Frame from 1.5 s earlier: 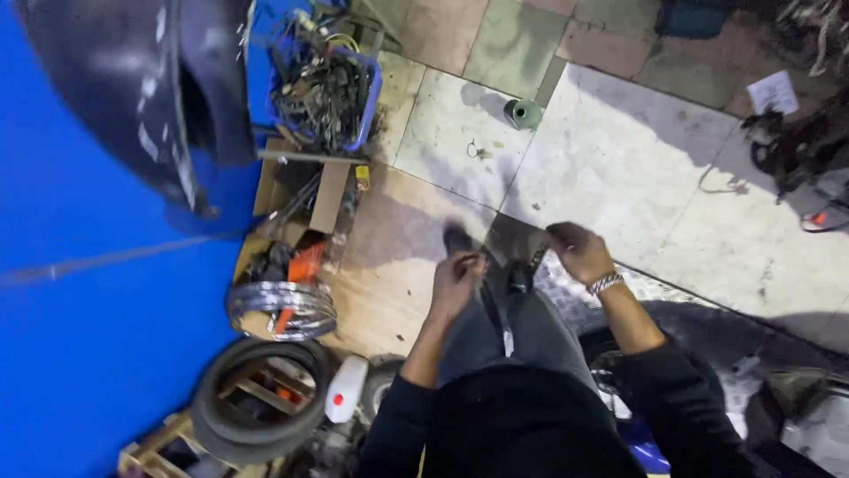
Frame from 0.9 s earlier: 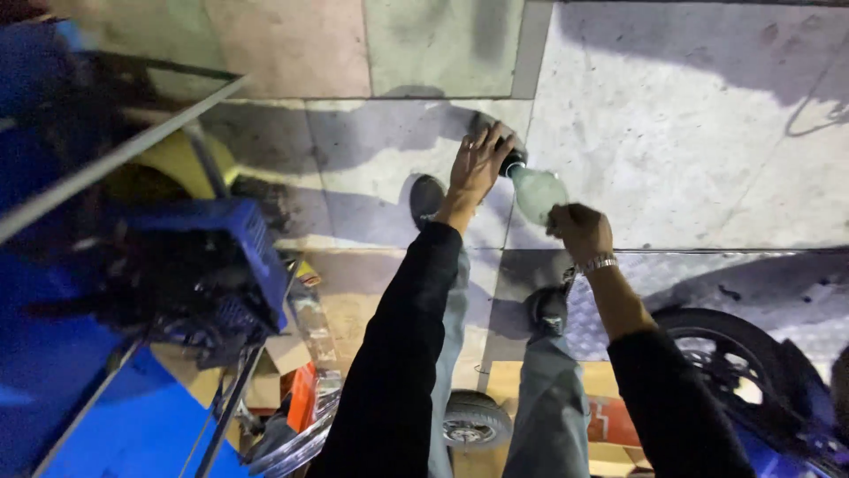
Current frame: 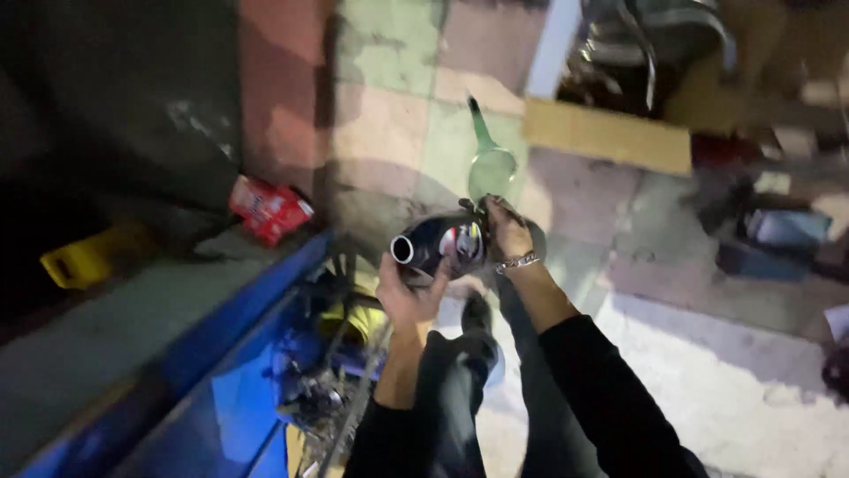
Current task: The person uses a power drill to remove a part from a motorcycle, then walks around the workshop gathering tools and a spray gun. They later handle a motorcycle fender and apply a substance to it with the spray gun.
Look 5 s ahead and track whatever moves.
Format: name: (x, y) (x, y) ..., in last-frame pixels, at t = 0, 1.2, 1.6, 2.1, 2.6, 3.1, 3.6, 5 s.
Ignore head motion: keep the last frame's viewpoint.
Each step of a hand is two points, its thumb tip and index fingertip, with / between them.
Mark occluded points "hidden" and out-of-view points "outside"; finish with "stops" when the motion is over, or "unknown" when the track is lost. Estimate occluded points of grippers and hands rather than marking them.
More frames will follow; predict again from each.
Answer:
green long-spout funnel: (490, 165) (425, 21) (427, 14) (446, 23) (433, 33) (465, 80) (438, 37) outside
black oil bottle: (442, 247) (417, 74) (400, 64) outside outside (346, 42) outside outside
black bottle cap: hidden outside outside (259, 15) (265, 35) hidden hidden hidden
left hand: (452, 260)/(404, 249) outside (304, 7)/outside (300, 0)/(257, 10) (284, 44)/(269, 24) (307, 77)/(321, 50) (307, 56)/(302, 40) outside
right hand: (498, 211)/(488, 195) (459, 95)/(459, 87) (455, 99)/(455, 90) (467, 96)/(464, 96) (467, 98)/(463, 102) (495, 144)/(494, 137) (476, 84)/(484, 95) (450, 56)/(444, 78)

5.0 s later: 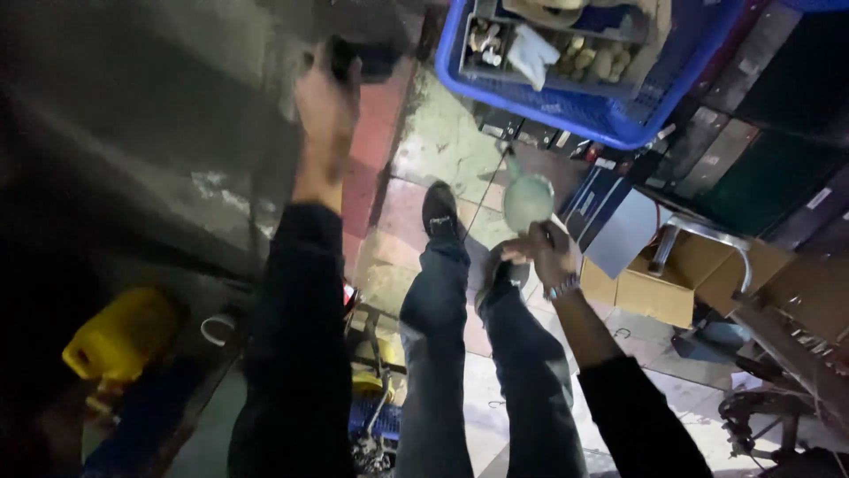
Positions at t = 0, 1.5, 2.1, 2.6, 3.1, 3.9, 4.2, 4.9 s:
green long-spout funnel: (527, 199) outside outside outside outside outside outside outside
left hand: (355, 64)/(335, 38) outside outside outside outside outside outside outside
right hand: (529, 222)/(517, 233) outside outside outside outside outside outside outside

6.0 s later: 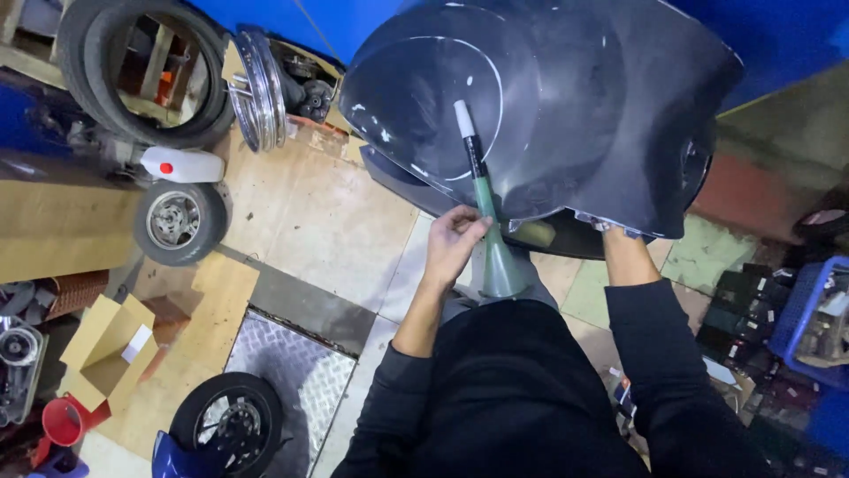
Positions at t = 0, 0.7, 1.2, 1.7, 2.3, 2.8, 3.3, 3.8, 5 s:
green long-spout funnel: (496, 259) (457, 259) (474, 252) (467, 266) (449, 276) (395, 270) (422, 279) (432, 254) (154, 389)
dark grey scooter body panel: (544, 113) (512, 102) (504, 107) (493, 118) (493, 105) (505, 110) (532, 120) (550, 123) (207, 287)
left hand: (491, 222)/(484, 220) (425, 231)/(434, 237) (455, 214)/(464, 210) (451, 237)/(458, 232) (432, 247)/(442, 242) (372, 242)/(390, 239) (386, 233)/(402, 204) (399, 209)/(417, 181) (157, 390)/(180, 376)
right hand: (574, 199)/(584, 197) (593, 175)/(601, 159) (593, 168)/(604, 149) (577, 186)/(589, 166) (570, 179)/(587, 160) (610, 150)/(610, 146) (700, 219)/(683, 200) (692, 210)/(664, 207) (176, 383)/(193, 385)

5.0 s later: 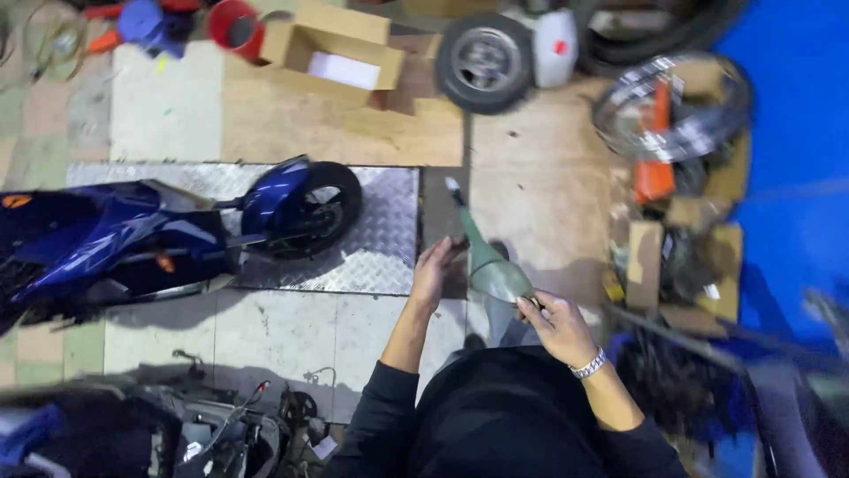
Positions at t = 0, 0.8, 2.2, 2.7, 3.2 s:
green long-spout funnel: (490, 268) (121, 4) outside outside outside
left hand: (450, 238)/(452, 238) (179, 82)/(176, 78) outside outside outside
right hand: (520, 300)/(520, 316) outside/(161, 4) outside outside outside

